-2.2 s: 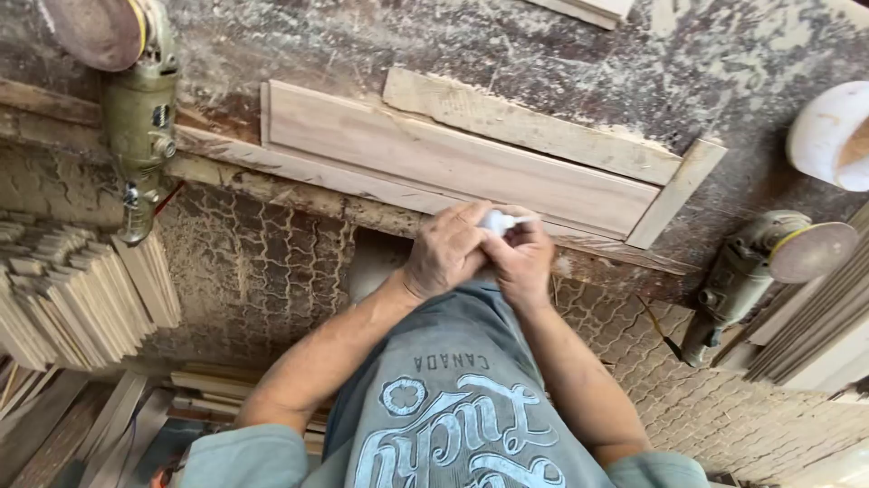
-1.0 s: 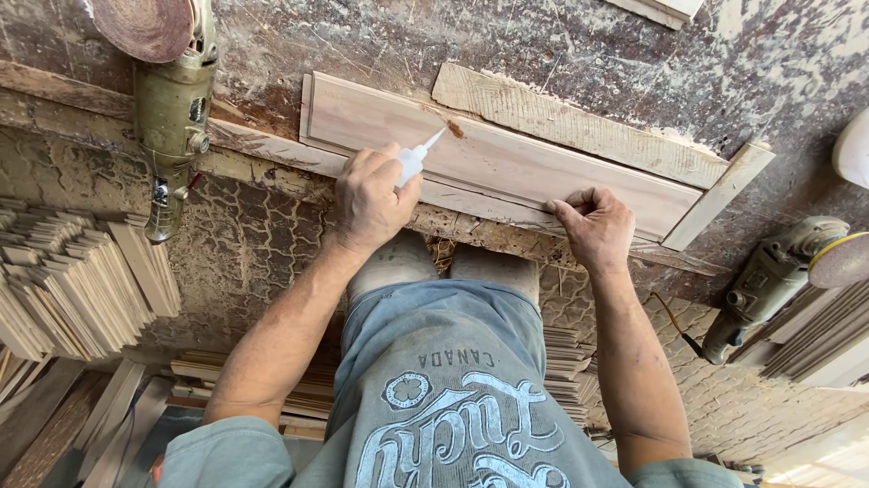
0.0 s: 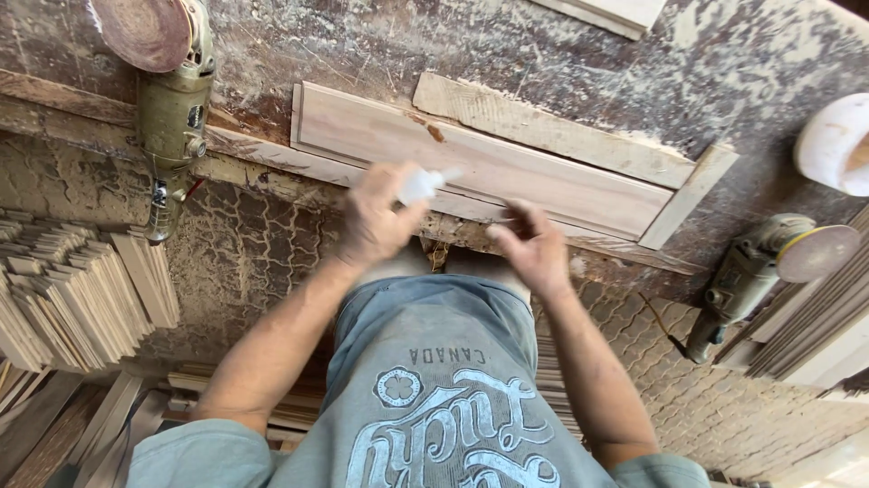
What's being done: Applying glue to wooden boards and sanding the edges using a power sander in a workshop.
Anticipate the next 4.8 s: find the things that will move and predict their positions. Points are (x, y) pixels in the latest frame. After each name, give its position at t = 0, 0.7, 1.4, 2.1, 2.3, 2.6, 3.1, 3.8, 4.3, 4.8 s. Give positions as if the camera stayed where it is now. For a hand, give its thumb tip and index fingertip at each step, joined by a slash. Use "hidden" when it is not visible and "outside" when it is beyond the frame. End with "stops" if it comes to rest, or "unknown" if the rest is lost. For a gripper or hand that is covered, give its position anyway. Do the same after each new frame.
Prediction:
small white glue bottle: (420, 186) (728, 133) (721, 156) stops
olive power sander with yellow-rimmed disc: (172, 111) (172, 111) (152, 126) (469, 321) (525, 329) (572, 327) (381, 247) (347, 234) (598, 295) (316, 224)
left hand: (425, 196)/(418, 174) (407, 251)/(393, 237) (186, 147)/(153, 103) (439, 365)/(414, 358) (476, 362)/(452, 344) (529, 378)/(505, 356) (366, 309)/(375, 342) (344, 302)/(357, 332) (543, 338)/(514, 329) (321, 290)/(338, 310)
right hand: (490, 233)/(506, 202) (701, 126)/(744, 112) (405, 270)/(413, 242) (468, 321)/(467, 297) (537, 337)/(539, 310) (585, 317)/(574, 295) (357, 261)/(374, 235) (322, 248)/(340, 219) (586, 290)/(582, 280) (284, 246)/(293, 221)

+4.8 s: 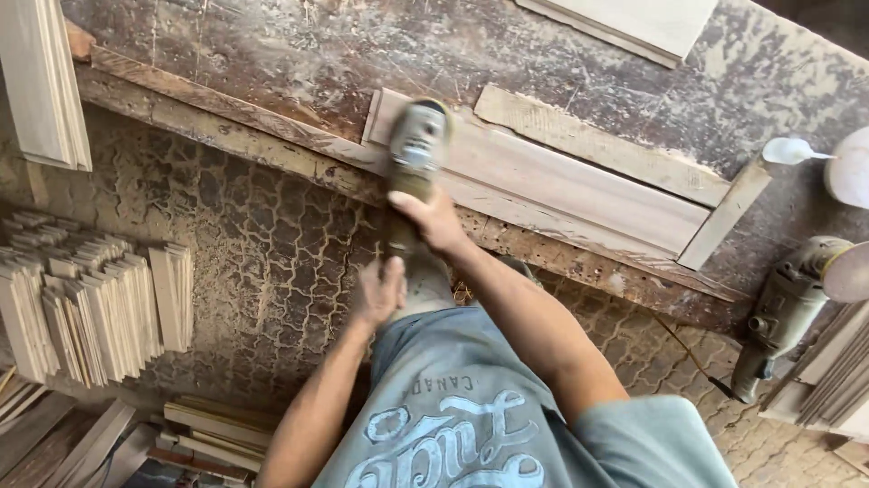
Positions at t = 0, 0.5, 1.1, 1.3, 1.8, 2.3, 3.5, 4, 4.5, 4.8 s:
olive power sander with yellow-rimmed disc: (411, 183) (494, 216) (489, 215) (388, 195) (509, 258) (606, 296) (295, 346) (347, 343) (378, 327) (387, 326)
pinkish wooden board with a knot: (534, 176) (534, 176) (534, 176) (534, 176) (534, 176) (534, 176) (523, 163) (439, 122) (471, 179) (477, 197)
left hand: (397, 257)/(404, 285) (464, 284)/(450, 305) (462, 284)/(444, 299) (378, 263)/(393, 304) (472, 319)/(458, 334) (617, 362)/(591, 275) (334, 347)/(293, 329) (382, 355)/(340, 336) (402, 359)/(371, 320) (405, 358)/(376, 324)
right hand: (381, 198)/(388, 182) (462, 218)/(470, 207) (460, 226)/(463, 210) (352, 211)/(371, 192) (492, 269)/(498, 250) (566, 319)/(590, 277) (529, 176)/(533, 156) (495, 229)/(507, 211) (482, 311)/(496, 311) (489, 329)/(504, 332)

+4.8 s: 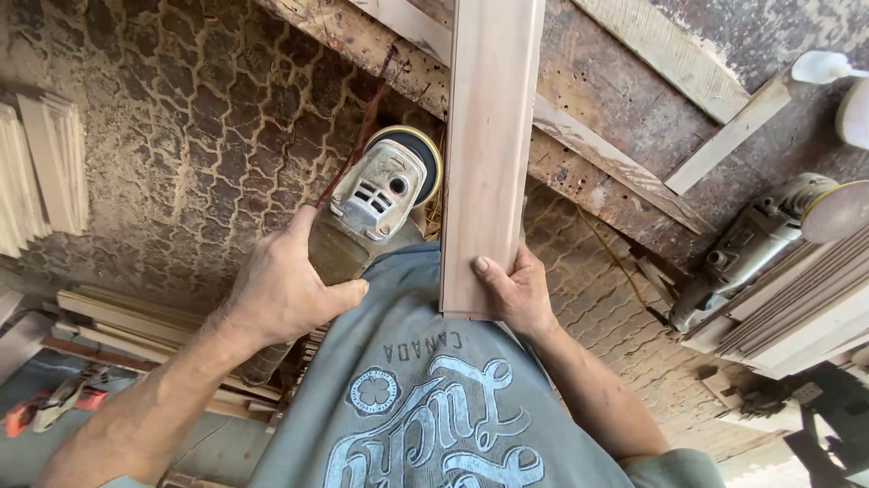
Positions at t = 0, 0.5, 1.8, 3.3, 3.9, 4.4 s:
olive power sander with yellow-rimmed disc: (346, 241) (356, 239) (355, 242) (361, 263) (357, 255) (359, 233)
left hand: (366, 283)/(332, 236) (371, 288)/(342, 236) (371, 293)/(345, 240) (384, 309)/(359, 252) (377, 302)/(354, 257) (376, 284)/(346, 239)
right hand: (467, 260)/(483, 264) (472, 260)/(487, 264) (474, 257)/(489, 260) stops

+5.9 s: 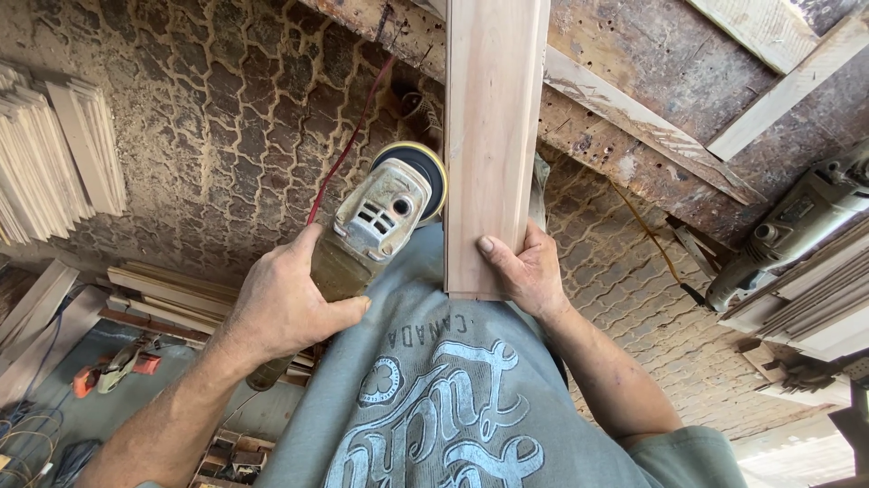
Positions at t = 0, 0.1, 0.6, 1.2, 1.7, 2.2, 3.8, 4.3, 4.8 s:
olive power sander with yellow-rimmed disc: (349, 258) (347, 268) (347, 257) (294, 297) (276, 298) (331, 283) hidden (238, 258) (378, 182)
pinkish wooden board with a knot: (494, 79) (497, 77) (497, 55) outside outside outside hidden hidden hidden
pale wooden board: hidden hidden hidden outside outside outside outside (659, 68) (704, 68)
left hand: (363, 307)/(336, 258) (363, 316)/(336, 266) (367, 308)/(342, 240) (322, 338)/(308, 296) (301, 314)/(295, 297) (356, 287)/(341, 277) unknown
right hand: (474, 243)/(490, 244) (476, 242)/(492, 243) (479, 246)/(494, 244) (613, 157)/(691, 113) outside outside outside (749, 67)/(752, 70) (475, 193)/(480, 162)

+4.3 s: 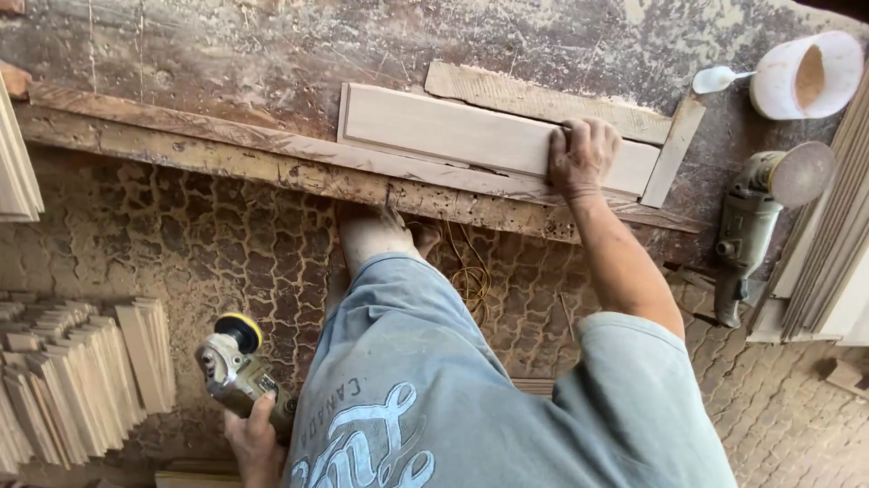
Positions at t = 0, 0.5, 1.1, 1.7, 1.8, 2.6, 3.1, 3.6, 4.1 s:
olive power sander with yellow-rimmed disc: (244, 385) (341, 274) (440, 183) (460, 189) (524, 195) (350, 190) (597, 228) (356, 201) (498, 199)
left hand: (265, 397)/(255, 383) (380, 302)/(343, 276) (429, 212)/(427, 215) (463, 219)/(446, 224) (519, 222)/(499, 227) (353, 221)/(361, 217) (585, 249)/(555, 250) (353, 230)/(366, 229) (492, 226)/(479, 229)
right hand: (554, 124)/(557, 124) (413, 256)/(411, 236) (422, 200)/(425, 191) (449, 204)/(451, 193) (510, 202)/(508, 193) (332, 214)/(342, 199) (593, 230)/(586, 230) (345, 221)/(348, 209) (494, 213)/(485, 204)

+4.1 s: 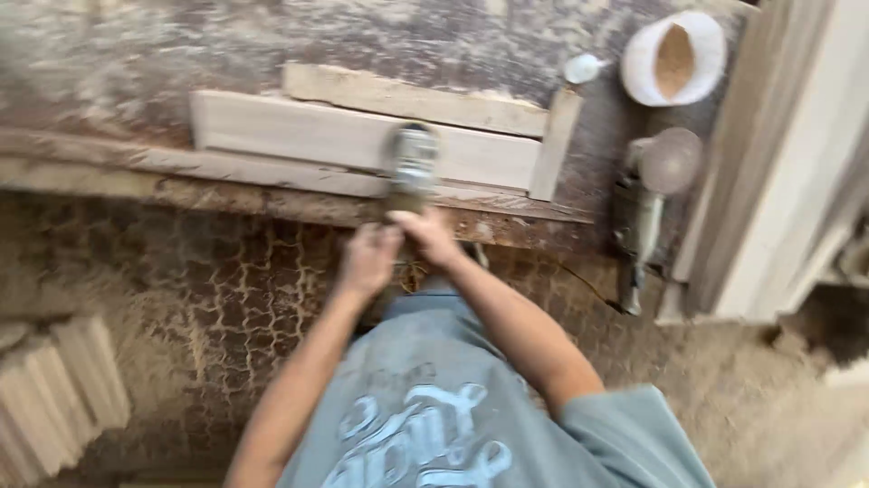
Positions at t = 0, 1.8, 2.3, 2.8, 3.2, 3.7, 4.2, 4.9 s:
olive power sander with yellow-rimmed disc: (406, 201) hidden hidden (421, 216) (328, 224) (431, 200) (335, 63) (300, 144)
pale wooden board: (364, 141) (359, 92) (357, 110) outside hidden hidden hidden hidden
light wooden board: hidden hidden hidden hidden (801, 143) (801, 143) (801, 143) (843, 134)
left hand: (399, 230)/(394, 231) (307, 83)/(293, 36) (319, 126)/(310, 118) outside (34, 67)/(10, 55) (392, 215)/(423, 200) (360, 112)/(353, 66) (320, 162)/(312, 152)

